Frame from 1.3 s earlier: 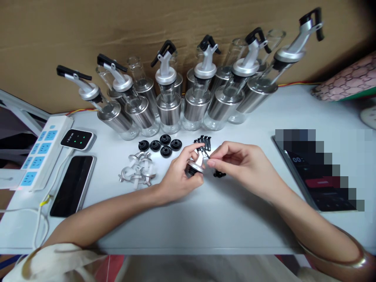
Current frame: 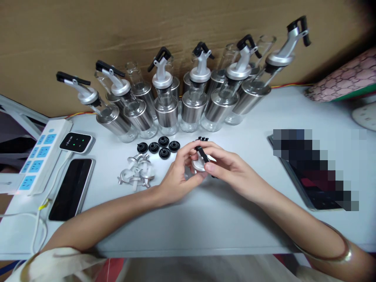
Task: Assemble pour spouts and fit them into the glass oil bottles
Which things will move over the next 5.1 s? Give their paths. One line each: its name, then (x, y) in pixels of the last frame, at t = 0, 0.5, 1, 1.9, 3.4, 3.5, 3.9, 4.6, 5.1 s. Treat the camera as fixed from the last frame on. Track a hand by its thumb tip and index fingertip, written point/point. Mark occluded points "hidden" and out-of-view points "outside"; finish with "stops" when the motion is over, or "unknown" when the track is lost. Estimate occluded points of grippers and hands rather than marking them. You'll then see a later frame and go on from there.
silver pour spout with black lever: (201, 161) (213, 166) (213, 167) (210, 166) (312, 11) (287, 27) outside hidden (214, 88)
glass oil bottle with steel sleeve: (251, 76) (251, 76) (251, 76) (251, 76) hidden hidden (314, 32) (194, 171) (193, 172)
left hand: (206, 173)/(200, 143) (194, 157)/(200, 146) (201, 162)/(208, 157) (204, 166)/(205, 161) (213, 196)/(224, 191) (214, 197)/(223, 192) (209, 188)/(215, 173) (203, 216)/(198, 158) (212, 199)/(202, 179)
right hand: (200, 165)/(196, 164) (203, 170)/(211, 172) (206, 171)/(213, 170) (202, 167)/(206, 166) (265, 30)/(286, 27) (248, 47)/(268, 37) unknown

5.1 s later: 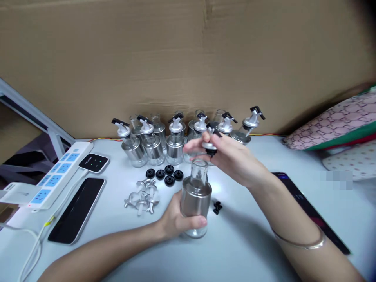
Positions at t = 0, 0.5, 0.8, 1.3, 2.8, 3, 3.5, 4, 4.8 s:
silver pour spout with black lever: (210, 142) (200, 147) (193, 148) (191, 148) (192, 152) (194, 154) (187, 154) (328, 98) (248, 111)
glass oil bottle with steel sleeve: (196, 199) (195, 198) (192, 194) (191, 195) (191, 198) (192, 199) (194, 198) (276, 145) (240, 132)
left hand: (211, 221)/(203, 206) (210, 217)/(203, 205) (207, 209)/(202, 205) (201, 205)/(200, 202) (202, 206)/(199, 198) (202, 208)/(199, 199) (200, 201)/(199, 188) (202, 201)/(205, 196) (204, 205)/(206, 203)
right hand: (209, 135)/(205, 147) (201, 136)/(195, 150) (193, 142)/(186, 149) (193, 142)/(181, 150) (193, 150)/(189, 154) (194, 152)/(191, 156) (176, 172)/(183, 160) (271, 118)/(277, 106) (239, 129)/(247, 107)

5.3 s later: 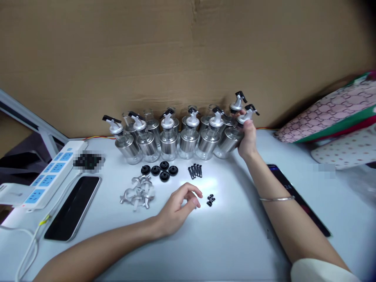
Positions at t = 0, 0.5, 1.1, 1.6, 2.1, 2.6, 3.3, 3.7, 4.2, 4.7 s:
silver spout body: (142, 202) (142, 202) (142, 202) (142, 202) (142, 202) (142, 202) (172, 172) (190, 180) (191, 183) (193, 184)
left hand: (196, 198)/(200, 199) (202, 211)/(205, 217) (201, 214)/(206, 220) (194, 194)/(194, 193) (198, 212)/(205, 215) (196, 176)/(202, 176) (192, 188)/(191, 188) (189, 183)/(189, 188) (191, 181)/(184, 193) (196, 187)/(196, 191)

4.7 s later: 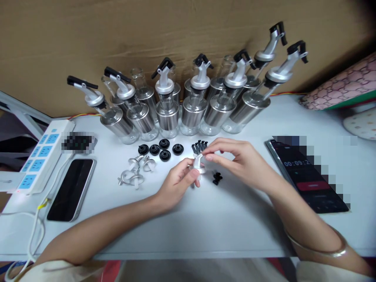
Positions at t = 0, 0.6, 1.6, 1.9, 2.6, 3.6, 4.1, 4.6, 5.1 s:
silver spout body: (198, 164) (196, 164) (193, 166) (193, 167) (195, 169) (194, 169) (193, 169) (194, 169) (200, 173)
small black spout tip cap: hidden (215, 166) (199, 157) (200, 157) (200, 160) (200, 161) (198, 160) (200, 162) hidden
left hand: (201, 168)/(200, 171) (197, 165)/(198, 168) (195, 167)/(196, 173) (195, 168)/(197, 176) (197, 169)/(196, 178) (196, 170)/(194, 178) (193, 167)/(195, 177) (196, 169)/(195, 179) (205, 179)/(202, 182)
right hand: (205, 157)/(203, 161) (216, 164)/(213, 169) (203, 158)/(197, 157) (199, 159)/(202, 158) (201, 162)/(199, 159) (202, 163)/(203, 166) (200, 162)/(197, 162) (201, 163)/(199, 165) (198, 166)/(194, 169)

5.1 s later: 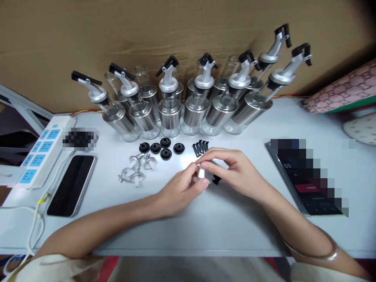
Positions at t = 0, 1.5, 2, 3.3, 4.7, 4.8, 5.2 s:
round black stopper: (166, 154) (195, 167) (191, 163) (197, 162) (196, 169) (196, 169) (198, 172)
silver spout body: (201, 172) (207, 155) (208, 154) (205, 156) (202, 160) (202, 160) (205, 162)
left hand: (206, 178)/(203, 181) (195, 173)/(192, 169) (193, 170)/(189, 164) (192, 170)/(193, 166) (196, 180)/(203, 156) (197, 181)/(204, 157) (201, 183)/(207, 158)
right hand: (199, 165)/(195, 167) (208, 151)/(211, 147) (212, 149)/(213, 146) (209, 148)/(209, 145) (202, 160)/(199, 151) (202, 159)/(200, 151) (203, 157)/(203, 152)

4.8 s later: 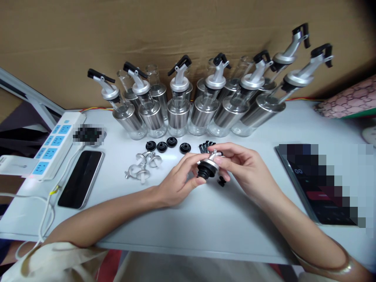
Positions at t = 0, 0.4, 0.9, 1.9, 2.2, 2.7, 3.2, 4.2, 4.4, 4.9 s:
round black stopper: (206, 169) (208, 172) (208, 171) (203, 167) (204, 169) (199, 162) (200, 165) (199, 177) stops
silver spout body: (211, 161) (213, 163) (213, 163) (208, 161) (209, 161) (200, 155) (200, 159) (199, 170) stops
left hand: (205, 181)/(213, 157) (208, 184)/(216, 159) (207, 182)/(218, 158) (202, 176)/(207, 159) (204, 177)/(208, 160) (202, 169)/(200, 155) (201, 170)/(202, 158) (200, 182)/(196, 170) (202, 185)/(197, 168) (201, 185)/(198, 165)
right hand: (211, 159)/(209, 152) (212, 158)/(212, 153) (214, 155)/(214, 153) (209, 157)/(209, 154) (211, 157)/(210, 154) (206, 167)/(204, 158) (204, 169)/(202, 160) (205, 183)/(204, 176) (204, 184)/(205, 175) (204, 183)/(199, 173)

